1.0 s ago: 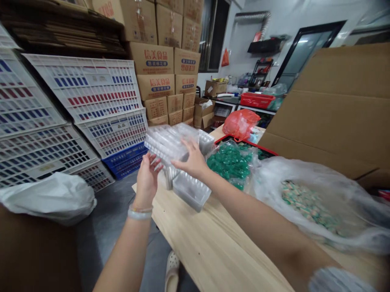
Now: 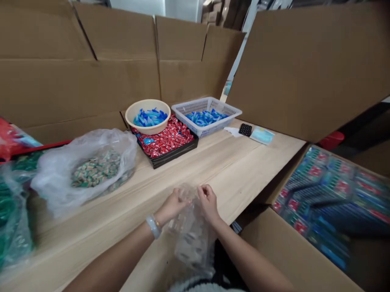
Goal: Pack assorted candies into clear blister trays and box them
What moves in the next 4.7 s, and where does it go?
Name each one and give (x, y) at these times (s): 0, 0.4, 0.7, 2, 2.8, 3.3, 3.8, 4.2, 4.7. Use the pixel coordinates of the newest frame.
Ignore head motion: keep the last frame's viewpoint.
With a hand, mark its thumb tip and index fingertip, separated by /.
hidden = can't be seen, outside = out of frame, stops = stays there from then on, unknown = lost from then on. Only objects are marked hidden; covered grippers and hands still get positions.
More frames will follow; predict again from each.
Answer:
small stack of empty clear trays: (194, 231) (195, 207) (196, 202) (194, 198) (235, 192) (228, 203) (238, 196) (232, 188) (234, 189)
single empty clear blister tray: hidden hidden hidden hidden (187, 196) (189, 188) (199, 195) (213, 185) hidden
right hand: (199, 188)/(200, 193) (206, 166)/(202, 174) (201, 160)/(198, 167) (197, 187)/(199, 188) (213, 229)/(210, 202) (228, 226)/(224, 212) (240, 209)/(240, 202) (250, 194)/(249, 193) (249, 187)/(247, 186)

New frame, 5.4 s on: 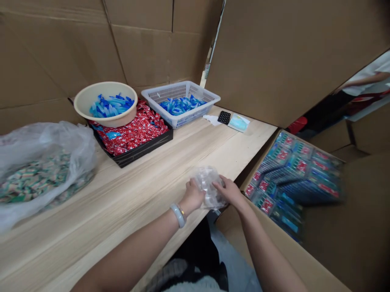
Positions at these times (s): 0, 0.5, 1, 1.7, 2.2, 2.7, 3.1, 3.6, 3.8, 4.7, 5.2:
small stack of empty clear trays: (207, 187) (205, 198) (168, 190) (138, 183) (150, 180) (149, 180) (147, 183) (149, 184) (145, 184) (141, 177) (145, 174)
single empty clear blister tray: hidden hidden hidden (187, 180) (177, 175) hidden hidden hidden hidden (179, 143) (174, 140)
left hand: (207, 192)/(198, 178) (200, 199)/(199, 188) (178, 201)/(171, 177) (149, 192)/(138, 179) (159, 187)/(154, 181) unknown
right hand: (214, 183)/(217, 177) (211, 194)/(214, 185) (174, 186)/(177, 183) (201, 187)/(203, 190) (190, 174)/(194, 175) (160, 178)/(158, 176) (163, 186)/(158, 177) (160, 177)/(162, 178) (153, 177)/(156, 180) (179, 145)/(184, 140) (152, 169)/(155, 172)

